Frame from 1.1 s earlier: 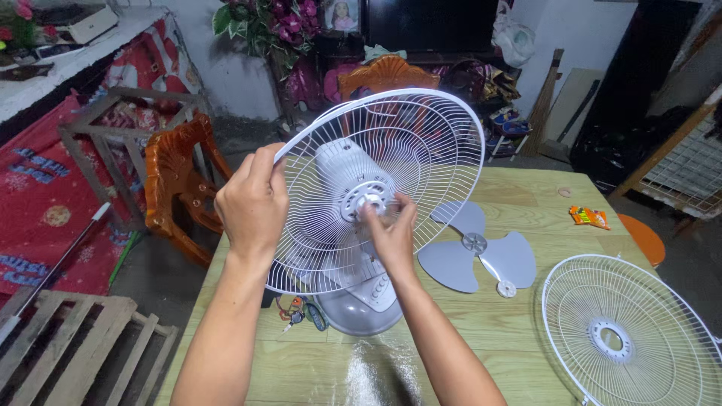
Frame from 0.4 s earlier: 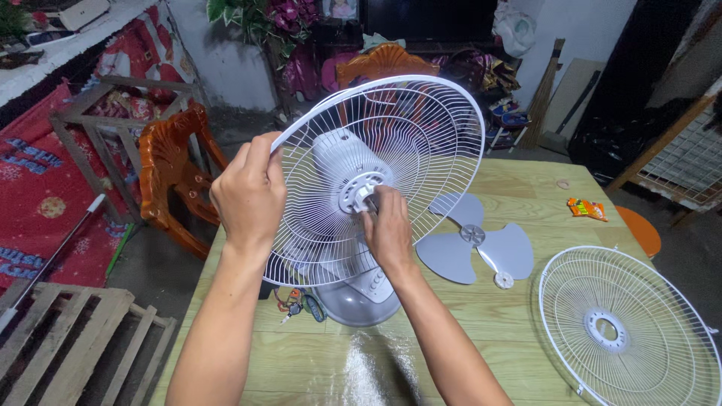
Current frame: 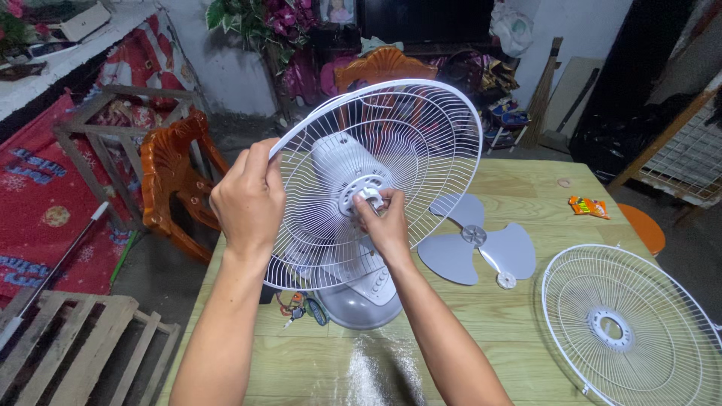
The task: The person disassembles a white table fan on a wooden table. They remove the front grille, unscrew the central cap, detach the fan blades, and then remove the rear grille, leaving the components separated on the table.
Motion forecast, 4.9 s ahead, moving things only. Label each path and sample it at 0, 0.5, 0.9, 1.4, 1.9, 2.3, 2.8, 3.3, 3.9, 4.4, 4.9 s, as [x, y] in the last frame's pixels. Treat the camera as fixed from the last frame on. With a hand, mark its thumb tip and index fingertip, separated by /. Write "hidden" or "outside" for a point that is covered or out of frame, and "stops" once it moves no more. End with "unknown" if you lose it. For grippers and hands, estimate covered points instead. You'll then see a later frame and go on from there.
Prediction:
right hand: [357, 199]/[382, 194] [351, 212]/[390, 182] [356, 205]/[383, 195] [362, 200]/[389, 192] [356, 215]/[374, 184] [362, 195]/[382, 194] [361, 193]/[392, 185] [353, 210]/[379, 181] [355, 216]/[377, 185] [356, 209]/[381, 187] [360, 200]/[384, 198]

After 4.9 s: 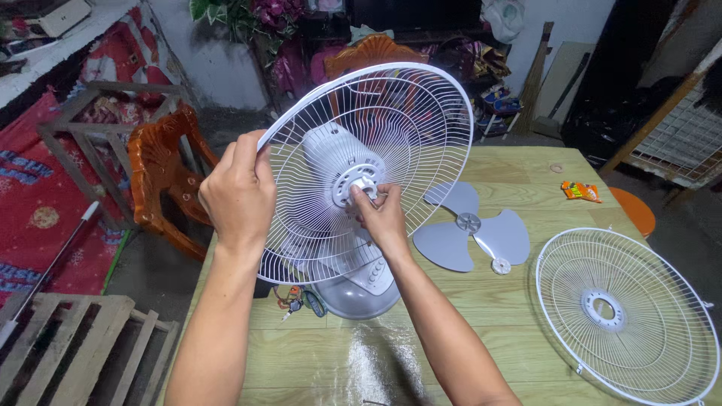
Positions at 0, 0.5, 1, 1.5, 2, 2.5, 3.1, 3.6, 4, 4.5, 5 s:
white rear fan grille with slotted hub: [359, 176] [359, 176] [358, 176] [358, 178] [354, 183] [415, 199] [543, 211] [522, 206] [532, 216] [548, 197] [546, 179]
white plastic grille lock nut: [363, 188] [366, 189] [362, 191] [373, 198] [389, 219] [426, 247] [587, 271] hidden hidden hidden hidden
left hand: [264, 145]/[265, 139] [264, 146]/[264, 140] [265, 146]/[264, 139] [261, 149]/[262, 138] [260, 153]/[264, 146] [304, 177]/[298, 166] [476, 202]/[472, 193] [446, 215]/[439, 208] [460, 214]/[452, 206] [492, 227]/[474, 210] [519, 204]/[503, 193]
right hand: [354, 193]/[378, 190] [354, 194]/[384, 185] [348, 207]/[373, 180] [361, 204]/[380, 186] [396, 218]/[392, 204] [431, 228]/[429, 226] [575, 261]/[595, 258] [593, 272]/[585, 265] [609, 280]/[599, 276] [617, 252]/[608, 251] [604, 215]/[607, 220]

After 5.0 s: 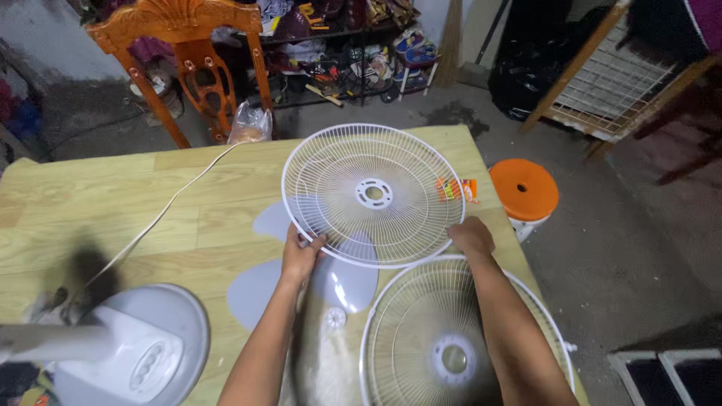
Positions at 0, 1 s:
white rear fan grille with slotted hub: [373, 194] [450, 189]
left hand: [324, 239]/[309, 223] [400, 235]/[386, 220]
right hand: [452, 232]/[460, 234] [522, 228]/[530, 233]

